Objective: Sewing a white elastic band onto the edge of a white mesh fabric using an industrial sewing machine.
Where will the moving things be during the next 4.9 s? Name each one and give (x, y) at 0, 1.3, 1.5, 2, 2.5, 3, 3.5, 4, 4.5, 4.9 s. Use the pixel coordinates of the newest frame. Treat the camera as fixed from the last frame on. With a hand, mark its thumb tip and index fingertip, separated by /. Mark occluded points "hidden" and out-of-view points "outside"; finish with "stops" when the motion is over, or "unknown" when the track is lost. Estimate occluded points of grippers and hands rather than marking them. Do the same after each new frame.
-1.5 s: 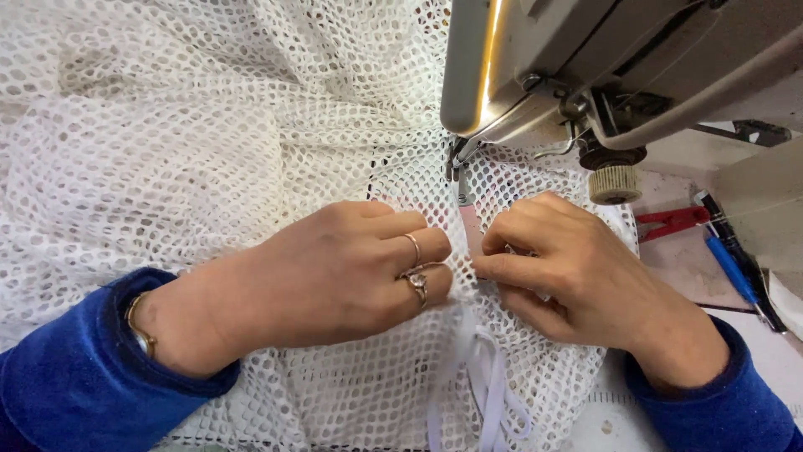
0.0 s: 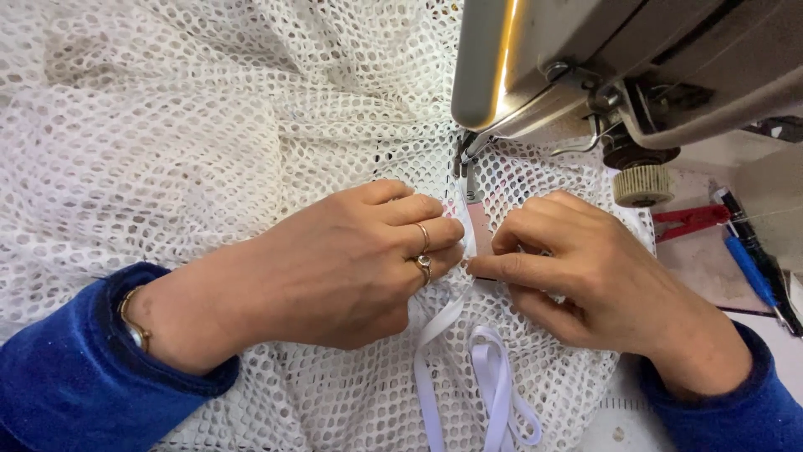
white mesh fabric: (276, 176) (277, 179) (278, 179) (278, 176) (274, 172) (273, 166) (275, 158) (277, 155) (282, 159) (275, 158)
left hand: (409, 283)/(449, 257) (395, 294)/(450, 256) (396, 283)/(456, 253) (389, 278)/(445, 249) (393, 280)/(453, 249) (413, 286)/(456, 228) (411, 285)/(462, 233) (409, 271)/(463, 220) (408, 270)/(452, 229) (416, 260)/(443, 224)
right hand: (498, 274)/(471, 269) (498, 274)/(469, 269) (499, 271)/(470, 269) (495, 275)/(470, 271) (504, 251)/(466, 241) (505, 253)/(474, 244) (501, 225)/(471, 200) (500, 215)/(472, 187) (502, 219)/(471, 191) (507, 227)/(477, 191)

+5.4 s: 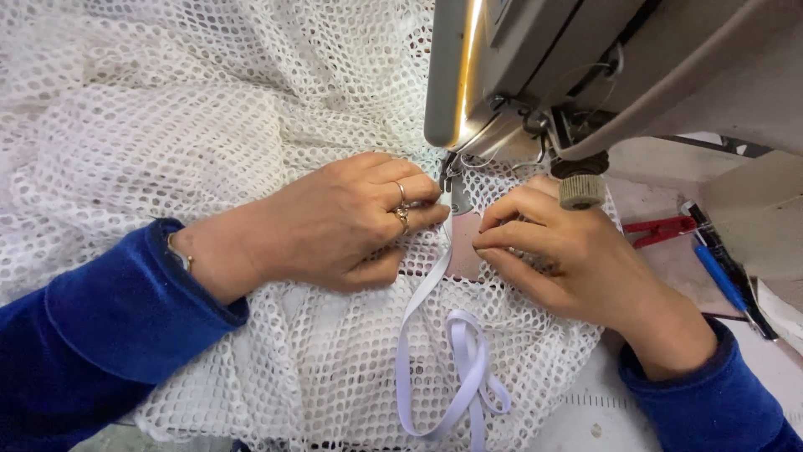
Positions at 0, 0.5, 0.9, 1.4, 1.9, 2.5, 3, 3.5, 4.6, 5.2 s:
white mesh fabric: (276, 169) (278, 202) (278, 203) (284, 192) (292, 181) (291, 169) (294, 171) stops
white elastic band: (457, 329) (468, 343) (526, 341) (494, 341) (485, 328) (490, 314) (491, 313) (476, 316) (484, 312) (494, 312)
left hand: (401, 250)/(439, 213) (440, 430)/(419, 409) (451, 368)/(503, 385) (431, 323)/(429, 279) (458, 260)/(434, 252) (456, 238)/(419, 234) (458, 243)/(424, 246) (452, 249)/(419, 252) (455, 323)/(424, 287) (465, 293)/(431, 278)
right hand: (484, 255)/(482, 251) (499, 283)/(484, 279) (513, 301)/(528, 321) (505, 268)/(481, 265) (474, 262)/(463, 253) (474, 251)/(485, 254) (477, 257)/(474, 257) (484, 249)/(458, 230) (499, 254)/(470, 248) (494, 255)/(471, 247)

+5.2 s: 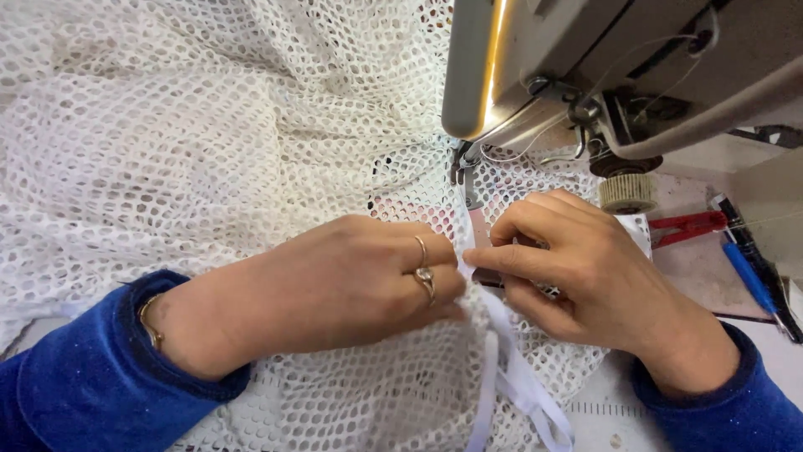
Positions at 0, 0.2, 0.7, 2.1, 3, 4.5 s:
white elastic band: (496, 333) (486, 339) (480, 333) (479, 338) (486, 339) (484, 345)
left hand: (464, 313)/(427, 295) (468, 314)/(444, 264) (440, 312)/(428, 256) (443, 321)/(445, 256) (438, 256)/(408, 285) (448, 321)/(432, 265)

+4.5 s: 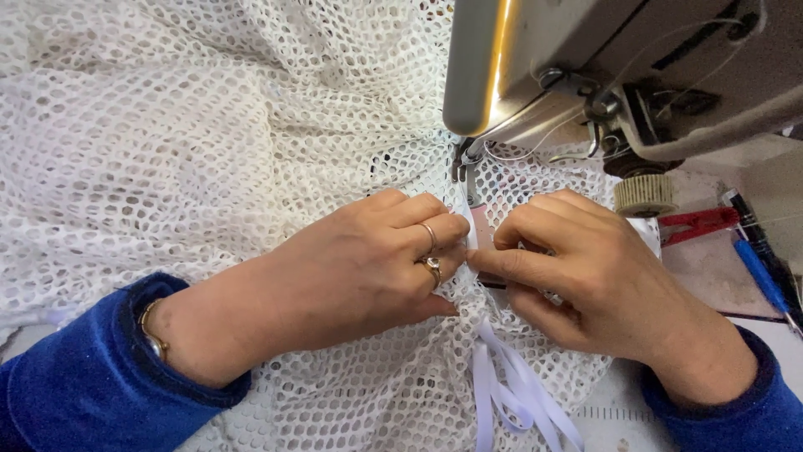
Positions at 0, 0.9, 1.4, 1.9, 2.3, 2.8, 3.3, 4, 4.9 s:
white mesh fabric: (271, 169) (271, 168) (272, 165) (273, 164) (269, 164) (276, 160) (277, 165) (273, 179) (255, 204)
white elastic band: (489, 344) (487, 341) (487, 339) (490, 342) (490, 342) (486, 337) (492, 339) (507, 345) (516, 357)
left hand: (452, 319)/(435, 262) (459, 313)/(428, 274) (449, 321)/(417, 275) (454, 315)/(445, 242) (452, 312)/(447, 239) (439, 282)/(447, 243) (442, 267)/(453, 236) (439, 265)/(438, 236) (433, 289)/(451, 248)
right hand: (500, 270)/(476, 263) (517, 251)/(487, 250) (506, 254)/(473, 248) (504, 265)/(475, 253) (503, 221)/(462, 194) (497, 223)/(460, 194) (494, 231)/(463, 202) (501, 244)/(470, 218) (588, 204)/(618, 234)

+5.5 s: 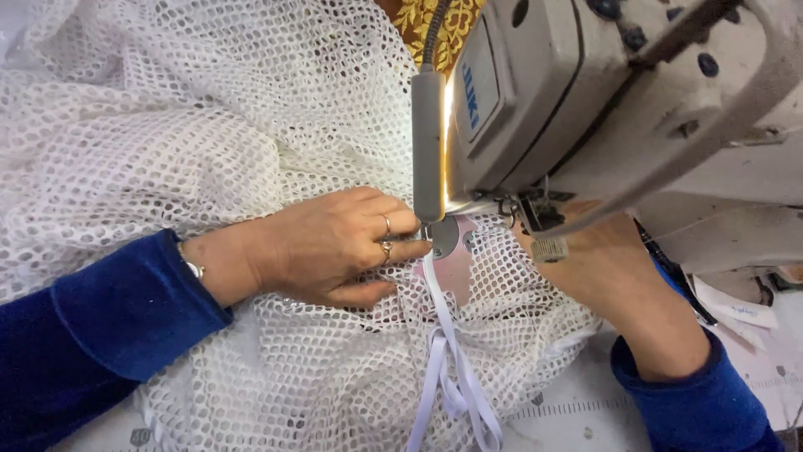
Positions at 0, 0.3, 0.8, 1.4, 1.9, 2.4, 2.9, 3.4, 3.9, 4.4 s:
white mesh fabric: (276, 201) (282, 190) (282, 223) (282, 223) (289, 198) (281, 198) (282, 190) (283, 188) (283, 188) (289, 181)
white elastic band: (447, 334) (434, 305) (449, 283) (509, 279) (442, 254) (419, 234) (419, 234) (445, 240) (458, 233) (436, 228)
left hand: (393, 297)/(424, 251) (425, 387)/(387, 322) (398, 297)/(401, 275) (481, 307)/(501, 299) (394, 347)/(384, 322) (348, 286)/(347, 266) (383, 356)/(361, 325) (381, 303)/(377, 284) (340, 324)/(378, 274) (415, 233)/(382, 243)
right hand: (528, 228)/(554, 250) (518, 282)/(487, 262) (489, 328)/(469, 306) (513, 265)/(487, 263) (449, 272)/(446, 253) (416, 342)/(408, 305) (468, 290)/(459, 300) (443, 264)/(430, 249) (494, 314)/(495, 322) (452, 232)/(431, 214)

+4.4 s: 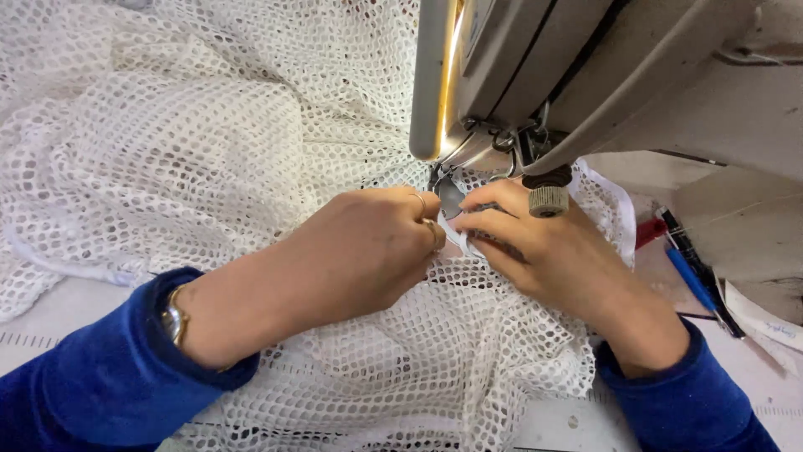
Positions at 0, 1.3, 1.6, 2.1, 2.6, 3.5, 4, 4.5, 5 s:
white elastic band: (464, 245) (501, 318) (501, 316) (500, 316) (499, 305) (498, 300) (498, 297) (496, 296) (489, 304)
left hand: (439, 249)/(401, 261) (438, 248)/(413, 246) (438, 250)/(414, 244) (449, 259)/(433, 249) (437, 252)/(432, 249) (449, 257)/(432, 265) (457, 243)/(416, 255) (458, 248)/(444, 243) (432, 285)/(391, 275)
right hand: (479, 246)/(456, 227) (484, 270)/(474, 256) (481, 268)/(476, 257) (476, 268)/(471, 256) (500, 263)/(448, 247) (497, 269)/(458, 262) (503, 259)/(467, 248) (503, 260)/(456, 238) (500, 271)/(464, 262)

